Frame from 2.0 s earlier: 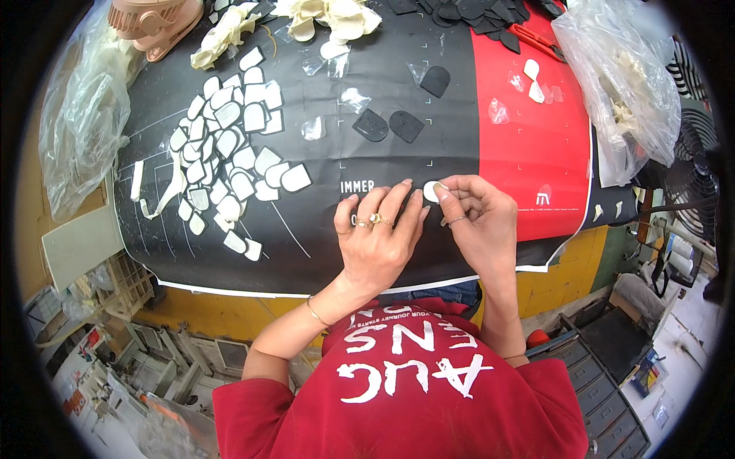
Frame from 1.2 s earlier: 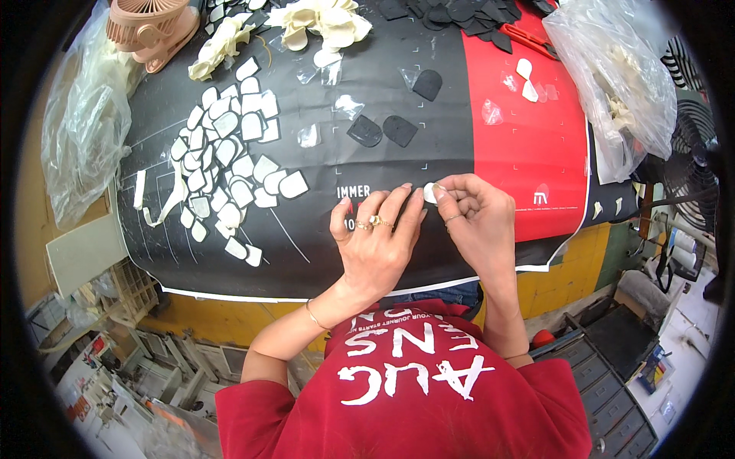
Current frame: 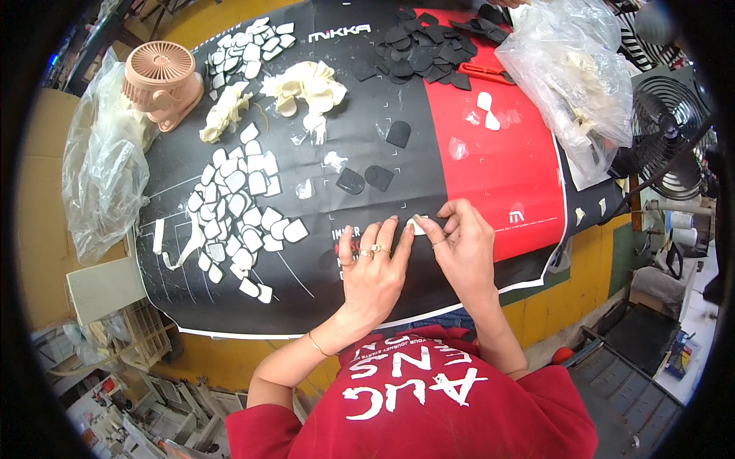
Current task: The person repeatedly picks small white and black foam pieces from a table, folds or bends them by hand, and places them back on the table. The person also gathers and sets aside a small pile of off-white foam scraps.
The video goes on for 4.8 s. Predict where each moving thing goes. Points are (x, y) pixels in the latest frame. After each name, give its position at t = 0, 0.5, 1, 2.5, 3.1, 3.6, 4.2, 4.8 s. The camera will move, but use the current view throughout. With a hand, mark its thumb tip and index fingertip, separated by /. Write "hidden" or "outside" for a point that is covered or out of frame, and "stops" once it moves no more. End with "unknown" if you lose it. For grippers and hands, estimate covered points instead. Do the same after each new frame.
white foam piece: (417, 226) (378, 245) (258, 244) (272, 230) stops
black foam piece: (417, 227) (378, 246) hidden (272, 233) stops
bunch of off-white foam pieces: (305, 88) (305, 88) (305, 88) (307, 87) (364, 56) (359, 70) (368, 70) (355, 67)
left hand: (395, 252)/(405, 228) (375, 259)/(365, 246) (291, 232)/(275, 216) (380, 219)/(369, 188) (321, 89)/(305, 68) (335, 74)/(336, 60) (338, 81)/(325, 55) (324, 80)/(319, 66)
right hand: (431, 215)/(446, 216) (431, 229)/(438, 226) (420, 203)/(423, 187) (340, 102)/(325, 76) (389, 42)/(375, 43) (388, 49)/(369, 52) (373, 62)/(387, 44) (358, 74)/(382, 36)

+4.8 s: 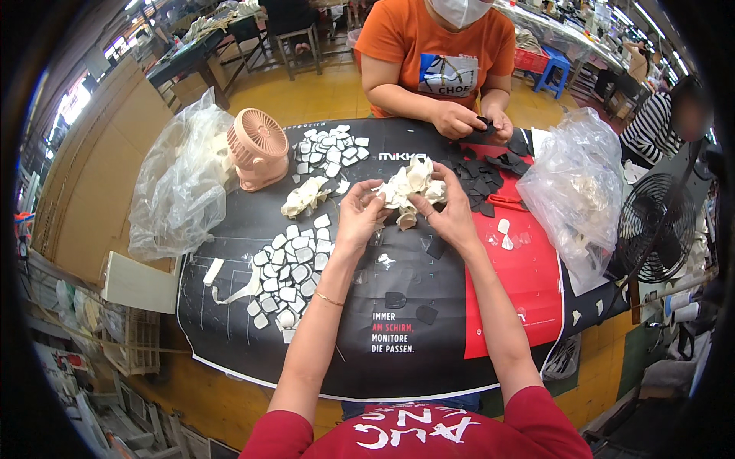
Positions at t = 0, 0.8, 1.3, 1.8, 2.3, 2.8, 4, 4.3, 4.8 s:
bunch of off-white foam pieces: (411, 188) (428, 190) (395, 198) stops
white foam piece: hidden hidden hidden (485, 298) (485, 302) (505, 301) (488, 294) stops
left hand: (387, 194)/(384, 181) (398, 202)/(401, 188) (370, 215)/(381, 205) (478, 315)/(486, 297) (481, 317)/(484, 303) (485, 307)/(488, 290) (465, 307)/(469, 300) (472, 309)/(478, 301) (473, 309)/(478, 301)
right hand: (413, 195)/(434, 166) (424, 196)/(435, 168) (419, 203)/(430, 183) (491, 307)/(482, 303) (495, 309)/(489, 306) (513, 305)/(513, 300) (486, 313)/(486, 306) stops

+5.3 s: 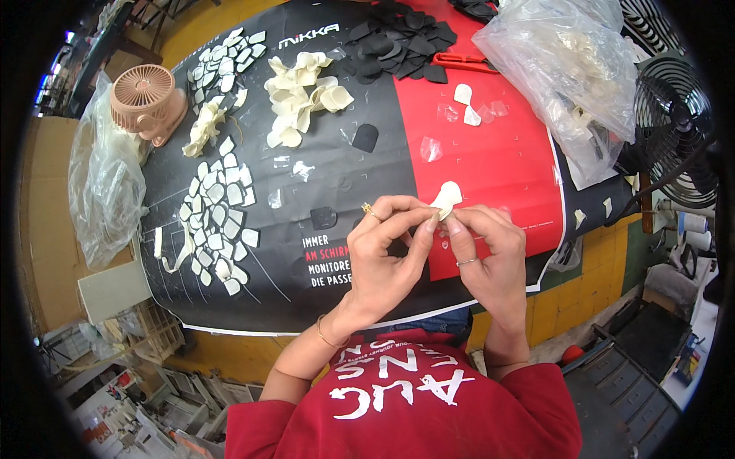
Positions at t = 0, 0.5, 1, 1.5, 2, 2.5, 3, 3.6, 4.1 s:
white foam piece: (442, 207) (439, 198) (540, 173) stops
white foam piece: hidden hidden (426, 170) (450, 180) (493, 171) (499, 171) stops
white foam piece: hidden hidden hidden hidden (414, 166) (453, 186) (451, 192) (446, 183) (450, 189)
left hand: (430, 220)/(435, 208) (427, 212)/(430, 202) (412, 184)/(417, 177) (439, 203)/(443, 189) (402, 180)/(409, 172) (436, 205)/(439, 191) stops
right hand: (449, 224)/(447, 218) (450, 217)/(446, 210) (475, 195)/(481, 192) (457, 205)/(456, 196) (490, 180)/(499, 188) (450, 212)/(449, 204) (462, 209)/(459, 207) (456, 210)/(456, 198) (461, 208)/(461, 201)

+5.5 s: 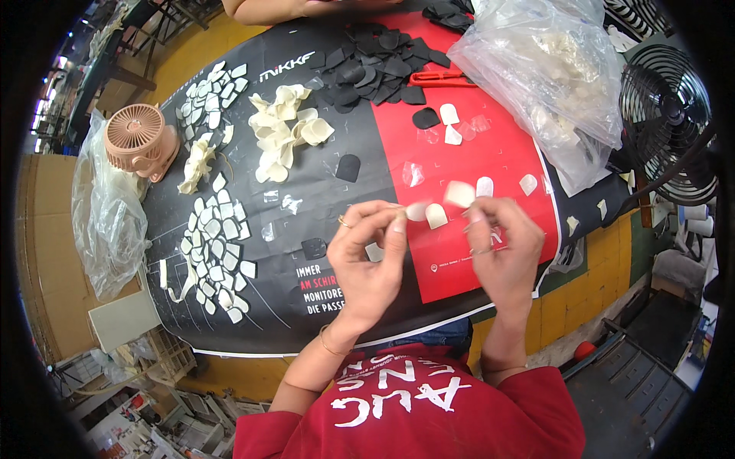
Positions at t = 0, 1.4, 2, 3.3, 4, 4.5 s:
white foam piece: (459, 194) (457, 176) stops
white foam piece: (417, 211) (400, 230) (360, 294) (357, 262) stops
left hand: (404, 223)/(403, 212) (362, 274)/(356, 256) (372, 294)/(369, 282) (367, 288)/(358, 268) (365, 290)/(361, 261) (364, 288)/(358, 259)
right hand: (469, 212)/(474, 205) (418, 215)/(419, 213) (383, 294)/(379, 280) (377, 255)/(373, 226) (372, 256)/(371, 223) (378, 256)/(389, 210)

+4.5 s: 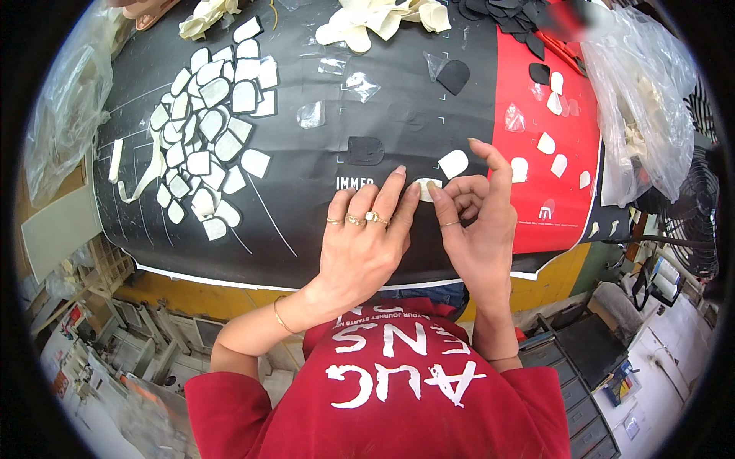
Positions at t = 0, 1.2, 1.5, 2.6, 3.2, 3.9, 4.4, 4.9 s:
black foam piece: (427, 192) (267, 193) stops
black foam piece: (365, 150) (363, 150) (414, 202) (419, 195) stops
white foam piece: (428, 189) (267, 190) stops
white foam piece: (454, 163) (454, 163) (454, 163) (462, 232) (469, 227) (472, 220) (505, 220) (496, 226)
left hand: (396, 222)/(409, 186) (276, 200)/(261, 191) (408, 224)/(406, 195) (435, 246)/(452, 233) (438, 239)/(457, 234) (451, 241)/(459, 228) (423, 204)/(428, 195) (470, 238)/(481, 230)
right hand: (436, 190)/(472, 143) (377, 169)/(373, 139) (422, 230)/(426, 193) (460, 233)/(472, 233) (467, 246)/(468, 233) (472, 237)/(479, 227) (500, 239)/(506, 230) (487, 241)/(496, 229)

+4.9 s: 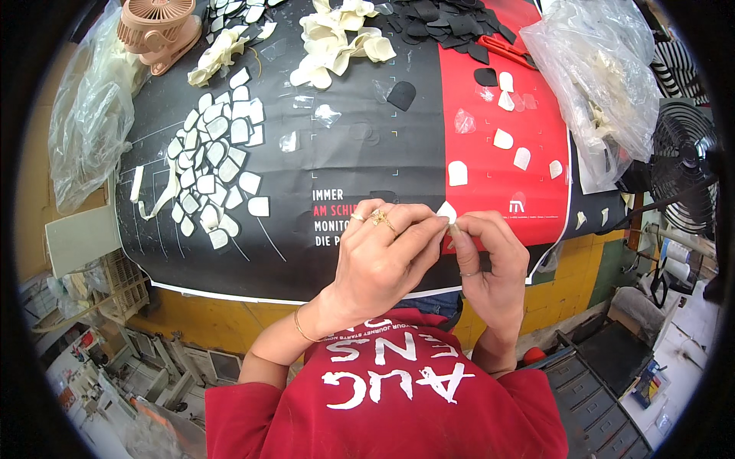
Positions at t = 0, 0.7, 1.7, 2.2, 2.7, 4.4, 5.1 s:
white foam piece: (447, 213) (492, 198) (401, 251) (439, 215) (418, 214) (394, 191) (394, 190)
left hand: (432, 232)/(437, 220) (469, 182)/(477, 158) (385, 259)/(378, 254) (386, 200)/(376, 192) (377, 198)/(364, 194) unknown
right hand: (451, 234)/(457, 222) (493, 224)/(499, 213) (417, 255)/(417, 246) (441, 217)/(444, 205) (427, 215)/(429, 204) (399, 187)/(403, 147) (398, 185)/(404, 146)

